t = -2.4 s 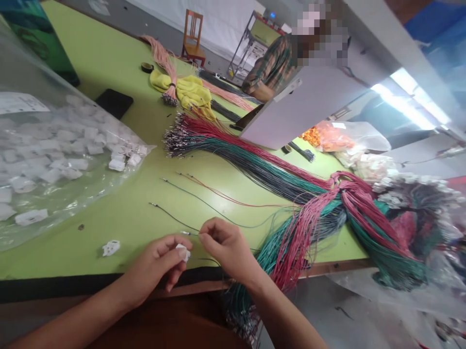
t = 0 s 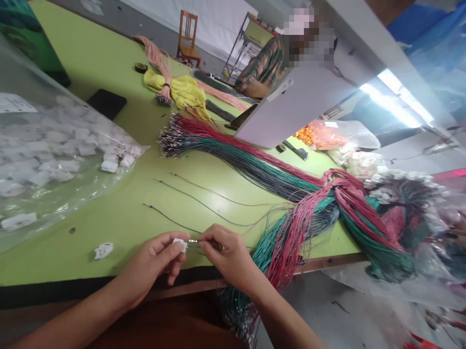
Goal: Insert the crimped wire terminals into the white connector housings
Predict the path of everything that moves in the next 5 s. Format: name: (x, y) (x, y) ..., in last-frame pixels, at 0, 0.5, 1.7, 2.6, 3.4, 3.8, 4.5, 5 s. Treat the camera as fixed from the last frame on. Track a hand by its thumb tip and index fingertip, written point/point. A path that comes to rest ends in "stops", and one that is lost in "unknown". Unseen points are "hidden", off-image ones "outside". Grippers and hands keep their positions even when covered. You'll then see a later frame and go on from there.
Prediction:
white connector housing: (103, 250) (103, 250) hidden (166, 244) (172, 243) (173, 244) (172, 242) (171, 247)
black crimped wire: (181, 225) (181, 225) (181, 225) (193, 241) (186, 246) (182, 247) (200, 252) (195, 252)
green crimped wire: (207, 207) (207, 207) (207, 207) (207, 207) (207, 207) (207, 207) (207, 207) (180, 252)
left hand: (184, 241)/(188, 239) (186, 242)/(190, 238) (145, 259)/(149, 248) (177, 251)/(165, 249) (170, 236)/(171, 235) (174, 240)/(173, 239) (173, 237)/(173, 237) (175, 241)/(176, 240)
right hand: (202, 240)/(198, 245) (202, 243)/(197, 252) (223, 259)/(220, 268) (199, 242)/(199, 247) (192, 244)/(186, 252) (186, 247)/(180, 254) (218, 211)/(215, 217) (186, 254)/(178, 259)

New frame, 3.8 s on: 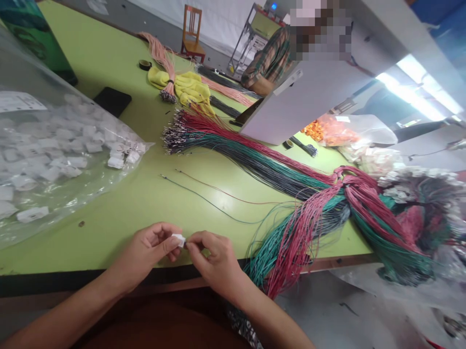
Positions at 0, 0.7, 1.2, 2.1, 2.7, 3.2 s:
black crimped wire: (187, 242) (205, 248) (200, 248) (192, 249) (203, 257) (204, 259)
green crimped wire: (212, 204) (213, 204) (186, 246) (196, 242) (213, 244) (212, 249)
red crimped wire: (225, 192) (225, 192) (225, 192) (225, 192) (220, 190) (217, 227)
right hand: (191, 242)/(186, 250) (224, 208)/(221, 214) (191, 249)/(184, 254) (204, 242)/(198, 249) (221, 197)/(220, 200) (220, 226)/(216, 228)

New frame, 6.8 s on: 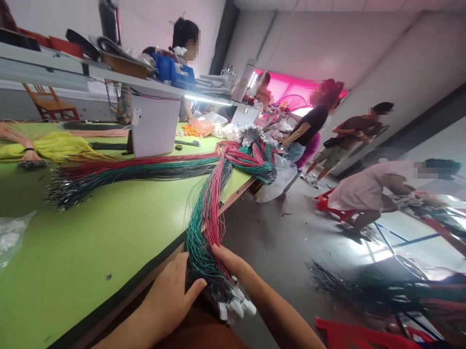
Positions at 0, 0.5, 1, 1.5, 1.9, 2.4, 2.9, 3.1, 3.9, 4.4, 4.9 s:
wire bundle with white connectors: (206, 228) (192, 213) (175, 195) (182, 228) (184, 226) (181, 224) (194, 228) (195, 223) (175, 206) (180, 198) (181, 206)
left hand: (197, 276)/(191, 255) (170, 171)/(155, 137) (167, 214)/(171, 230) (163, 283)/(169, 289) (167, 268)/(181, 255) (189, 260)/(190, 244) (206, 256)/(207, 260) (210, 244)/(208, 256) (176, 228)/(172, 232) (172, 222)/(173, 218) (167, 233)/(171, 232)

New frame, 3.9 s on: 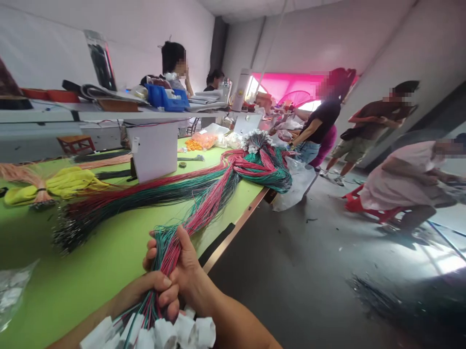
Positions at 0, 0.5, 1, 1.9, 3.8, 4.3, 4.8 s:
wire bundle with white connectors: (175, 242) (179, 230) (182, 235) (189, 223) (180, 229) (184, 227) (183, 226)
black tape roll: (15, 103) (15, 103) (15, 103) (15, 103) outside (177, 239) (177, 246)
left hand: (172, 279)/(169, 283) (165, 274)/(167, 268) (165, 281)/(171, 278) (158, 287)/(158, 278) (177, 251)/(176, 256) (179, 249)/(178, 255) (182, 253)/(177, 257)
right hand: (181, 222)/(155, 233) (211, 207)/(195, 216) (210, 183)/(207, 184) (152, 278)/(138, 273) (24, 127)/(38, 140) (173, 232)/(178, 248) (172, 238)/(178, 250)

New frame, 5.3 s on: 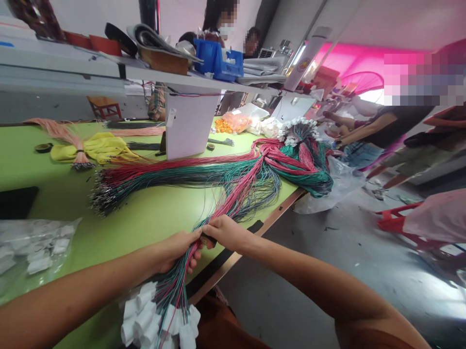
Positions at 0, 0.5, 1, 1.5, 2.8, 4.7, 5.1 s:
wire bundle with white connectors: (215, 216) (216, 219) (212, 219) (203, 231) (217, 216) (198, 202) (192, 201)
black tape roll: (208, 238) (209, 245) (205, 239) (180, 228) (193, 227) hidden outside
left hand: (207, 226)/(203, 248) (207, 231)/(199, 247) (202, 232)/(198, 250) (204, 242)/(202, 244) (204, 240)/(197, 226) (186, 206)/(192, 206) (177, 208)/(179, 209)
right hand: (203, 228)/(209, 246) (208, 243)/(210, 249) (203, 233)/(205, 243) (175, 229)/(175, 228) (190, 216)/(187, 211) unknown

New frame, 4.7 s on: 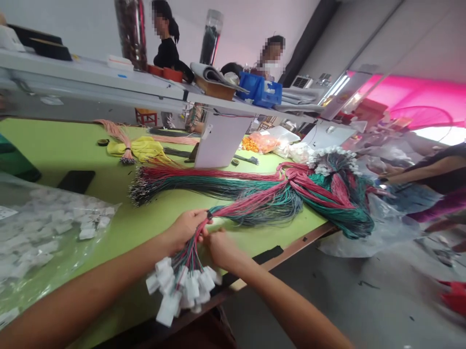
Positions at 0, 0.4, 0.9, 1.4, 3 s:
wire bundle with white connectors: (222, 211) (214, 210) (212, 213) (273, 248) (330, 198)
black tape roll: hidden (156, 46) (161, 61) (161, 61) (194, 221)
left hand: (210, 213)/(215, 215) (200, 213)/(201, 215) (205, 217)/(204, 226) (274, 278)/(264, 270) (182, 232)/(190, 225)

